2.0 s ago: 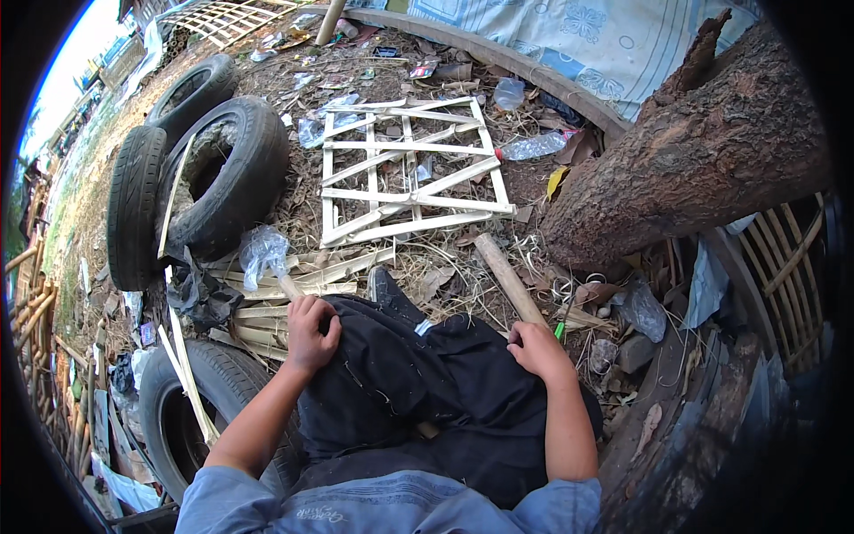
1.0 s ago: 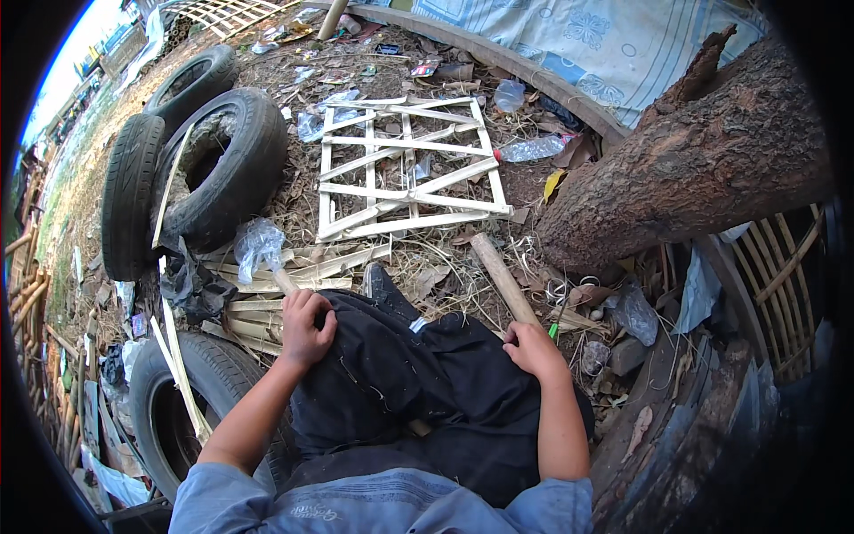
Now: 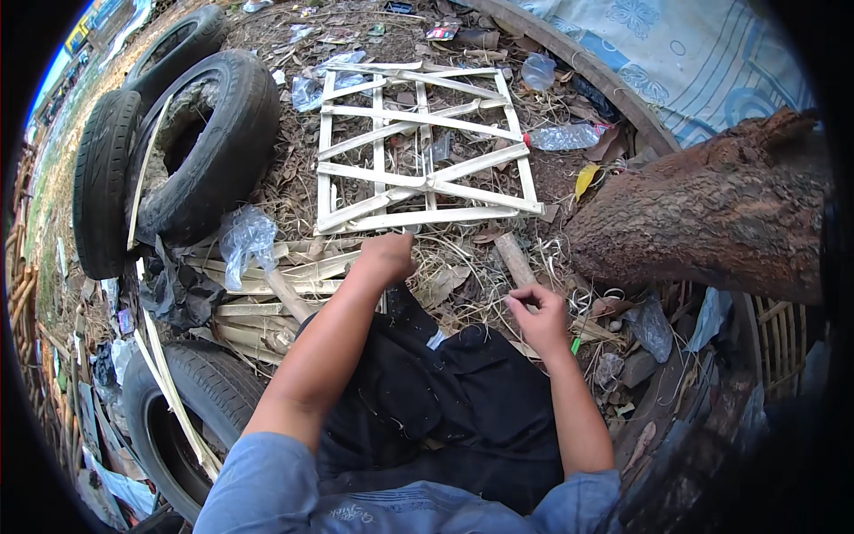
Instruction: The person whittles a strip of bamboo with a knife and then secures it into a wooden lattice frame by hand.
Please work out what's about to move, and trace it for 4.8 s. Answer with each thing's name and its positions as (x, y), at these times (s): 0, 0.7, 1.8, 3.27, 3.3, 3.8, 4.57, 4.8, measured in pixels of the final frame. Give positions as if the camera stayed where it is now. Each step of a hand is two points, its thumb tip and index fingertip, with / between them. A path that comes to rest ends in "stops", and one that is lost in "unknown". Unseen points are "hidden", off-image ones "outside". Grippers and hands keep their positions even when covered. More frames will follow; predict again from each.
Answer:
thick bamboo pole: (519, 271) (519, 271) (519, 271) (519, 271) (519, 271) (548, 298) (548, 274) (484, 254)
green-handled knife: (576, 342) (576, 342) (576, 342) (575, 359) (575, 362) (587, 366) (576, 389) (576, 389)
left hand: (413, 265)/(404, 248) (418, 257)/(423, 226) (431, 234)/(432, 221) (428, 223)/(419, 222) (427, 223)/(417, 222) (423, 221)/(410, 222) (435, 226)/(429, 223) (433, 225)/(432, 219)
right hand: (507, 298)/(511, 296) (446, 221)/(449, 220) (446, 224)/(447, 221) (585, 369)/(587, 350) (585, 370)/(590, 349) (578, 388)/(587, 371) (604, 397)/(619, 373) (555, 341)/(564, 324)

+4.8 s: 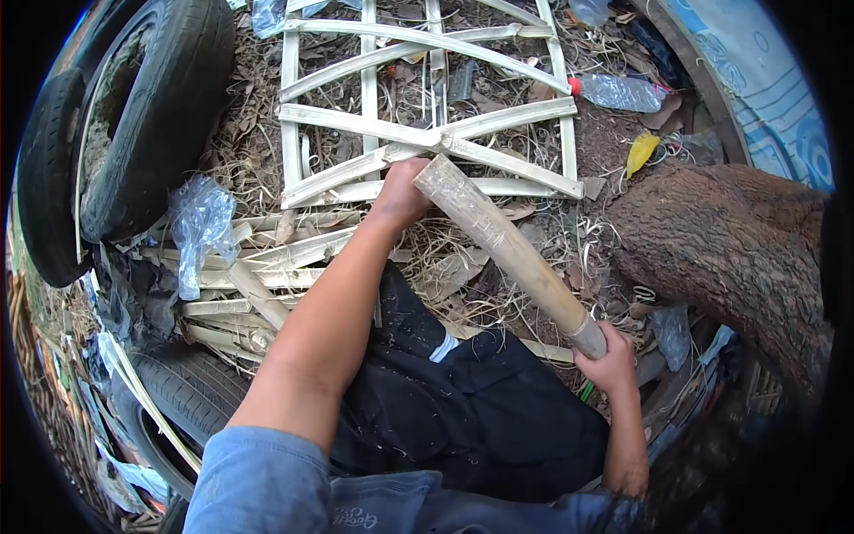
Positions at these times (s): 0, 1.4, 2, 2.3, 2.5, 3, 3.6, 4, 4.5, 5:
thick bamboo pole: (514, 254) (517, 250) (517, 252) (519, 252) (518, 251) (520, 252) (508, 259) (515, 254) (532, 242) (533, 243)
right hand: (578, 350)/(591, 330) (570, 347)/(583, 332) (569, 351)/(583, 339) (571, 351)/(585, 339) (572, 351)/(585, 339) (570, 353)/(584, 340) stops

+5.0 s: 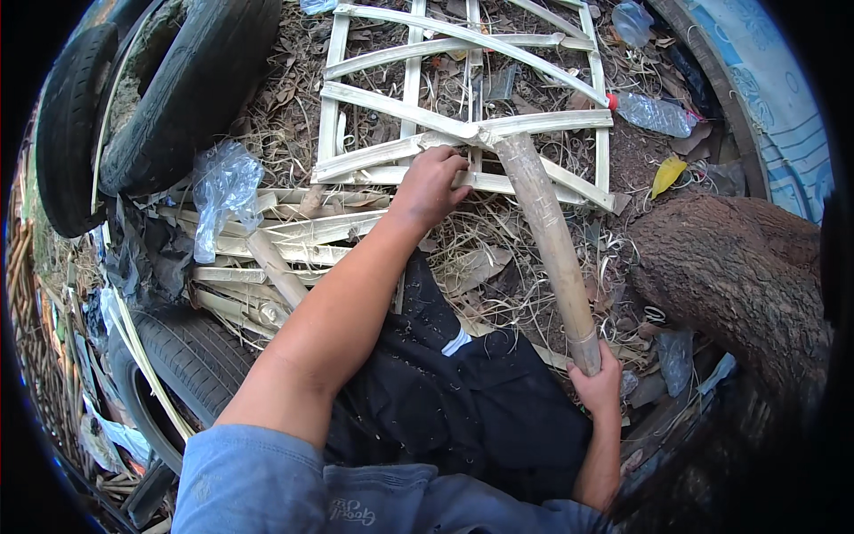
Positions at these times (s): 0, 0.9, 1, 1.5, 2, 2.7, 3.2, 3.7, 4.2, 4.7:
left hand: (466, 190)/(464, 172) (465, 178)/(472, 146) (466, 179)/(476, 148) (471, 183)/(484, 151) (469, 186)/(478, 152) (469, 184)/(473, 160) (469, 183)/(474, 162) (467, 185)/(466, 164) (467, 184)/(469, 162) (470, 185)/(472, 162)
right hand: (570, 363)/(587, 353) (571, 361)/(586, 349) (571, 359)/(586, 347) (569, 356)/(584, 341) stops

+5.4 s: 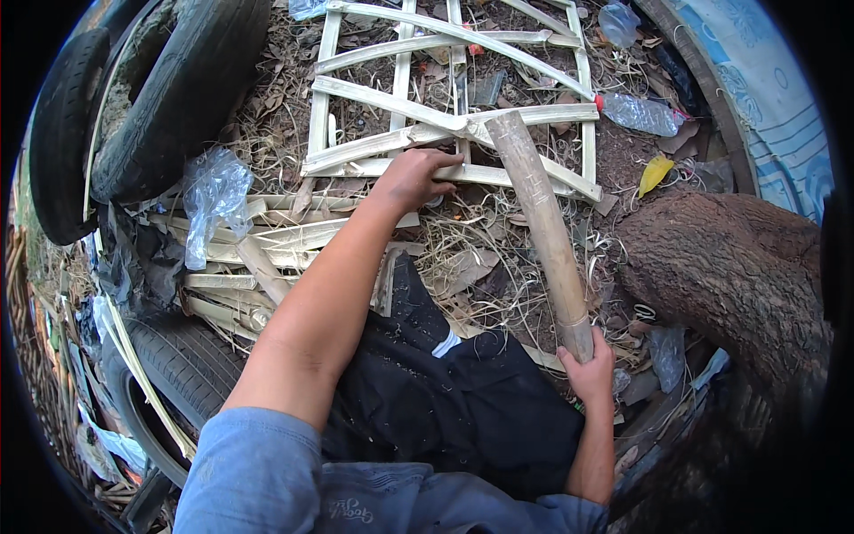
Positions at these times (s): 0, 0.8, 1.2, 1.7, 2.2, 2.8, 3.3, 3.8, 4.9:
thick bamboo pole: (547, 234) (549, 232) (542, 234) (539, 234) (560, 227) (566, 229) (560, 232) (567, 231) (531, 253)
left hand: (453, 190)/(463, 158) (461, 188)/(460, 164) (454, 186)/(463, 163) (452, 138)/(444, 149) (461, 82)/(438, 77) (466, 93)/(448, 73) (468, 92)/(453, 77) (468, 80)/(458, 67) (462, 183)/(458, 176)
right hand: (563, 349)/(579, 335) (563, 349)/(579, 335) (561, 350)/(578, 334) (559, 349)/(578, 333) (575, 353)/(595, 336) (579, 351)/(597, 338) (575, 351)/(594, 340) (577, 352)/(594, 337) (552, 351)/(567, 333)

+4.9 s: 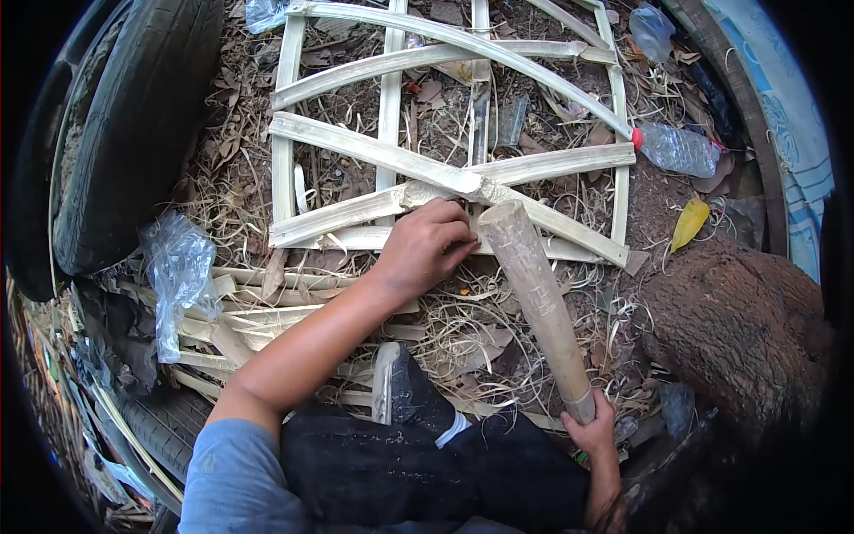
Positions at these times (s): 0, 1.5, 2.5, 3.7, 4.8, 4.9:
thick bamboo pole: (544, 307) (545, 329) (547, 328) (555, 323) (559, 328) (604, 333)
right hand: (562, 416)/(579, 395) (568, 435)/(585, 418) (563, 436)/(582, 416) (572, 432)/(591, 415) (572, 442)/(595, 422) (567, 444)/(590, 420)

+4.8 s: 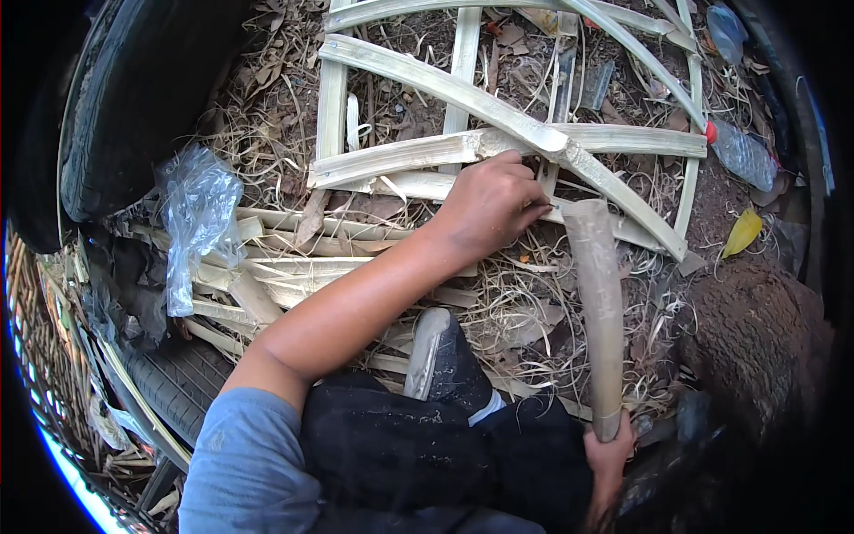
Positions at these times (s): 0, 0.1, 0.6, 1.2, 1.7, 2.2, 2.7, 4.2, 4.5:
thick bamboo pole: (600, 314) (642, 327) (589, 311) (664, 321) (635, 302) (590, 310) (590, 310) (598, 308) (656, 330)
right hand: (593, 434)/(619, 418) (587, 436)/(613, 414) (584, 428)/(606, 414) (590, 425)/(609, 411) (589, 423)/(610, 406) (583, 422)/(603, 405) (588, 425)/(609, 411) stops

